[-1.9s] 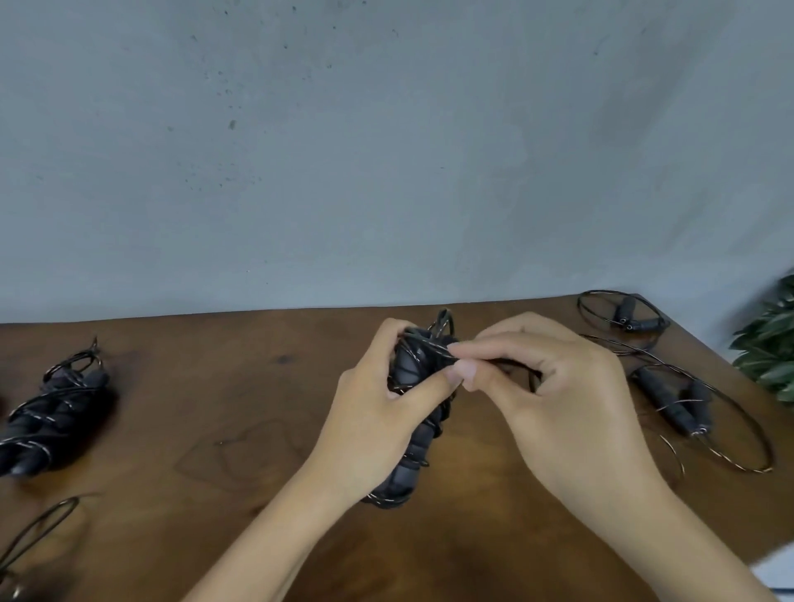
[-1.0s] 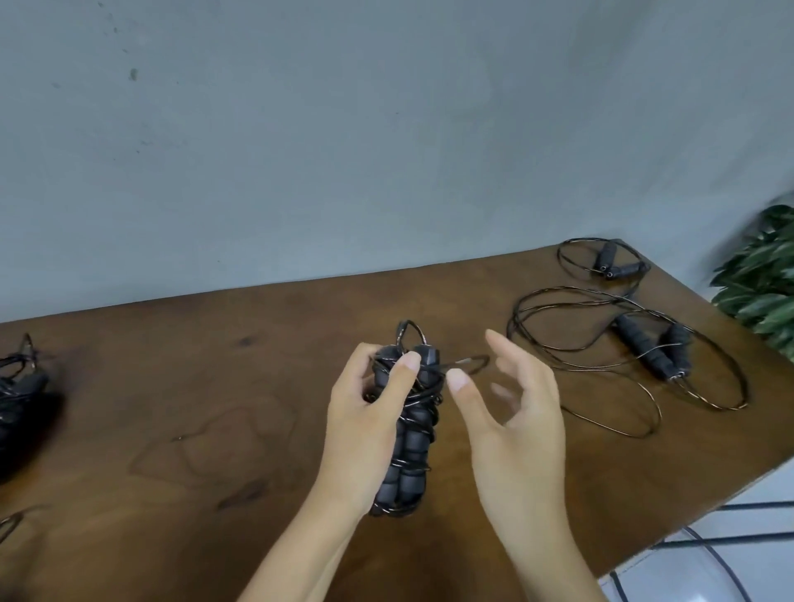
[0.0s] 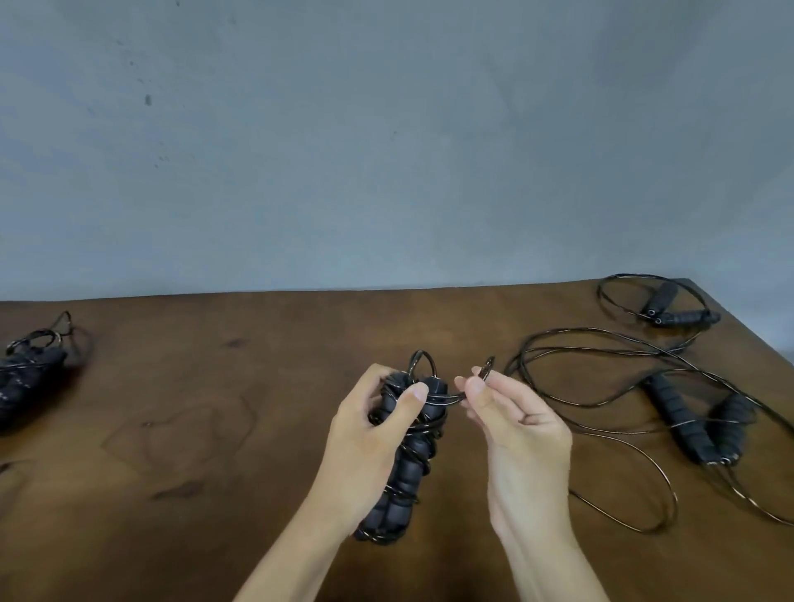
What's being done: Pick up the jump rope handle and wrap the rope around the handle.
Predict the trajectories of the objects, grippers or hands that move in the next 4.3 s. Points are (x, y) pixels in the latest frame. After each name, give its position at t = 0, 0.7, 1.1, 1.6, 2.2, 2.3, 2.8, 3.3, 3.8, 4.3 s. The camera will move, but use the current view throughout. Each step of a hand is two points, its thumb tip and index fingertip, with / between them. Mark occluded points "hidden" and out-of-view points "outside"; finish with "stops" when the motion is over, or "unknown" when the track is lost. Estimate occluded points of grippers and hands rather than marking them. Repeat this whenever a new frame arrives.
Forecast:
black jump rope with foam handles: (404, 453) (436, 444) (429, 438) (414, 443) (410, 460) (405, 461) (391, 474) (377, 467) (243, 500) (80, 439)
left hand: (419, 383)/(414, 395) (465, 407)/(455, 399) (457, 404)/(449, 392) (444, 408)/(436, 400) (449, 413)/(435, 411) (446, 410)/(432, 412) (428, 418)/(421, 416) (403, 408)/(400, 407) (273, 431)/(275, 428) (98, 384)/(107, 392)
right hand: (468, 385)/(474, 373) (474, 396)/(503, 419) (463, 393)/(467, 388) (456, 405)/(442, 384) (451, 395)/(437, 367) (442, 398)/(433, 369) (432, 370)/(431, 398) (437, 352)/(430, 368) (315, 371)/(299, 385) (182, 397)/(168, 397)

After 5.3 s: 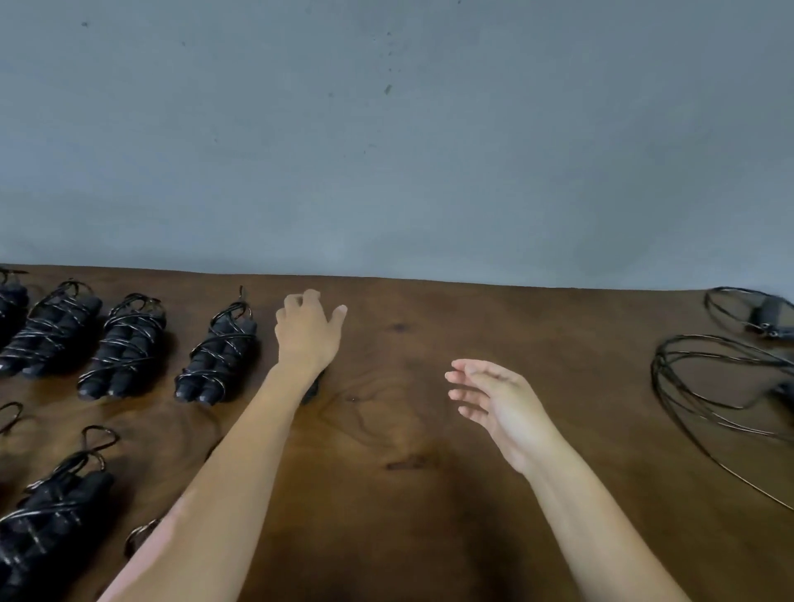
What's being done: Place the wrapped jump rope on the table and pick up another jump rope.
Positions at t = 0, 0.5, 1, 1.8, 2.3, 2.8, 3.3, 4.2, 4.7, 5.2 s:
black jump rope with foam handles: (744, 397) (744, 397) (744, 397) outside outside outside outside (699, 213) (675, 220) (719, 261)
left hand: (341, 306)/(318, 297) (513, 311)/(502, 308) (731, 357)/(721, 357) outside (788, 341)/(783, 354) outside outside (689, 229)/(682, 229) (673, 252)/(659, 234) (713, 296)/(709, 275)
right hand: (467, 373)/(453, 369) (626, 381)/(608, 374) outside outside outside outside outside (705, 258)/(703, 188) (676, 276)/(665, 206) (688, 200)/(646, 206)

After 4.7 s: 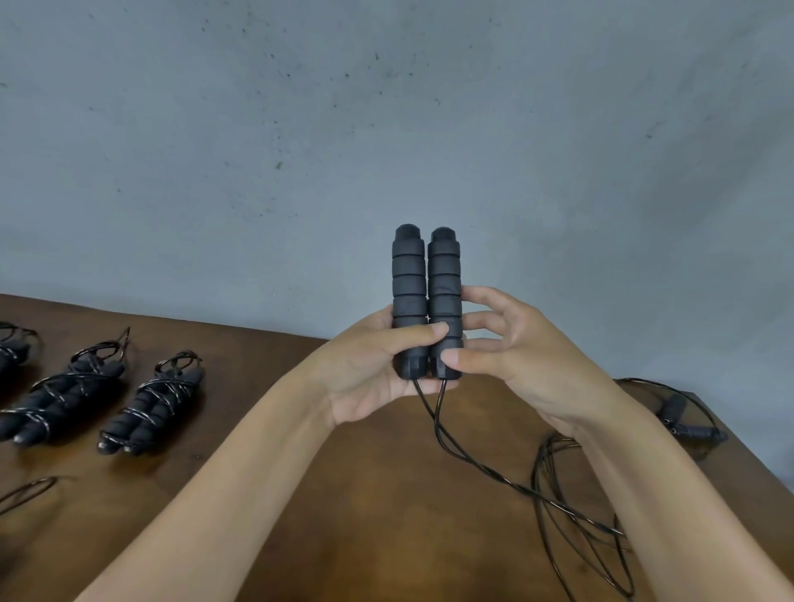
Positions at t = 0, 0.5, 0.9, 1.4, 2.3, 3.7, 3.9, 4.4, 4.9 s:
black jump rope with foam handles: (427, 302) (445, 342) (440, 321) (415, 307) (361, 317) (443, 446) (461, 476) (399, 391) (381, 397)
left hand: (444, 333)/(453, 315) (460, 377)/(478, 358) (469, 349)/(489, 373) (454, 343)/(459, 355) (394, 346)/(390, 362) (462, 482)/(440, 501) (456, 522)/(437, 534) (418, 425)/(421, 441) (400, 421)/(403, 440)
right hand: (446, 356)/(445, 289) (436, 285)/(425, 288) (436, 264)/(420, 268) (433, 279)/(397, 311) (461, 384)/(468, 394) (398, 394)/(411, 380) (413, 407)/(418, 403) (424, 421)/(418, 449) (410, 462)/(400, 478)

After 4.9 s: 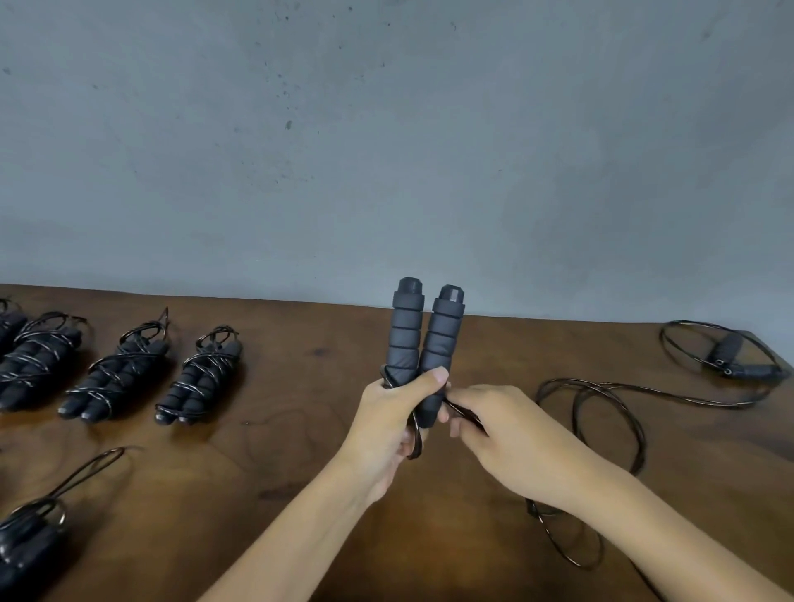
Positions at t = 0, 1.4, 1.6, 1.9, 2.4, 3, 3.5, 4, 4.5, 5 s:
black jump rope with foam handles: (422, 351) (428, 403) (435, 397) (436, 394) (435, 384) (397, 353) (370, 360) (428, 388) (467, 409) (464, 408)
left hand: (441, 376)/(445, 394) (432, 371)/(451, 414) (453, 402)/(439, 427) (445, 411)/(435, 427) (438, 414)/(439, 429) (415, 364)/(424, 387) (389, 367)/(386, 372) (438, 408)/(428, 400) (463, 438)/(467, 417) (473, 416)/(472, 431)
right hand: (455, 415)/(446, 431) (408, 367)/(417, 370) (405, 366)/(421, 357) (408, 340)/(412, 346) (439, 353)/(445, 362) (439, 369)/(437, 397) (435, 383)/(400, 361) (437, 350)/(432, 355) (451, 348)/(458, 350) (483, 379)/(494, 387)

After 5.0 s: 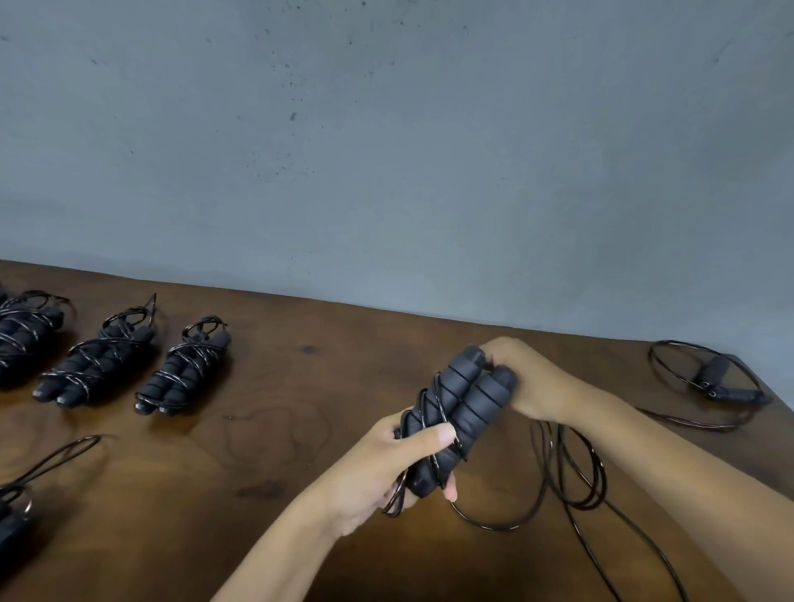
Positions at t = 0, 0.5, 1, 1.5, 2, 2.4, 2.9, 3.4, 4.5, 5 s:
black jump rope with foam handles: (453, 417) (426, 393) (412, 380) (455, 397) (465, 418) (457, 420) (426, 393) (448, 393) (507, 420) (419, 335)
left hand: (462, 427)/(459, 441) (437, 391)/(451, 402) (420, 381)/(417, 384) (463, 407)/(460, 405) (468, 453)/(466, 430) (459, 452)/(461, 443) (435, 413)/(433, 415) (452, 416)/(444, 419) (498, 466)/(461, 375) (444, 372)/(431, 363)
right hand: (473, 388)/(484, 397) (473, 407)/(477, 428) (494, 384)/(483, 406) (469, 340)/(467, 328) (471, 346)/(469, 350) (511, 378)/(504, 401) (523, 374)/(523, 401) (523, 337)/(467, 343) (465, 380)/(467, 378) (467, 374)/(460, 406)

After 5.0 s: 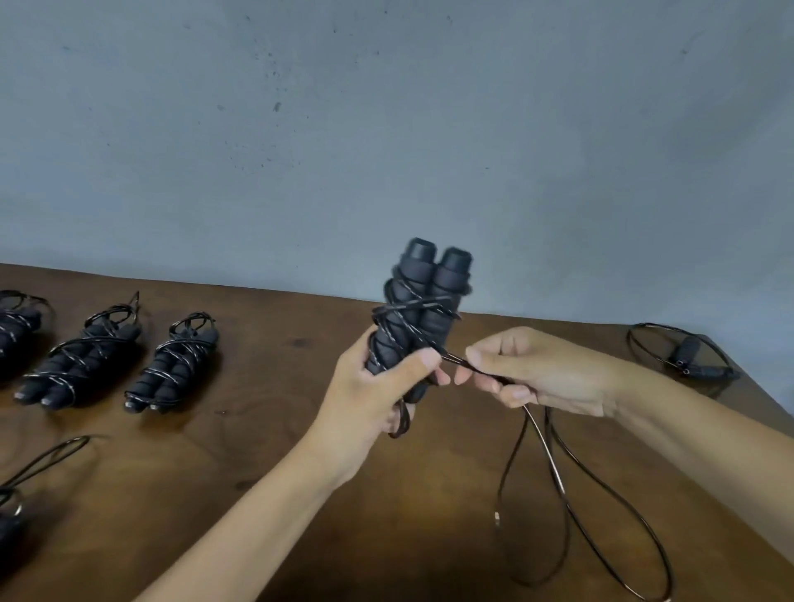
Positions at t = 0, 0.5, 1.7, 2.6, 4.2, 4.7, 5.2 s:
black jump rope with foam handles: (414, 320) (371, 327) (398, 351) (545, 424) (672, 447) (675, 496) (654, 502)
left hand: (441, 354)/(427, 346) (390, 337)/(393, 345) (433, 371)/(438, 365) (544, 342)/(558, 401) (723, 421)/(671, 410) (756, 526)/(721, 487) (713, 524)/(701, 479)
right hand: (462, 356)/(455, 387) (474, 373)/(459, 390) (436, 420)/(434, 384) (624, 438)/(590, 408) (717, 440)/(731, 453) (735, 528)/(761, 530) (677, 455)/(693, 440)

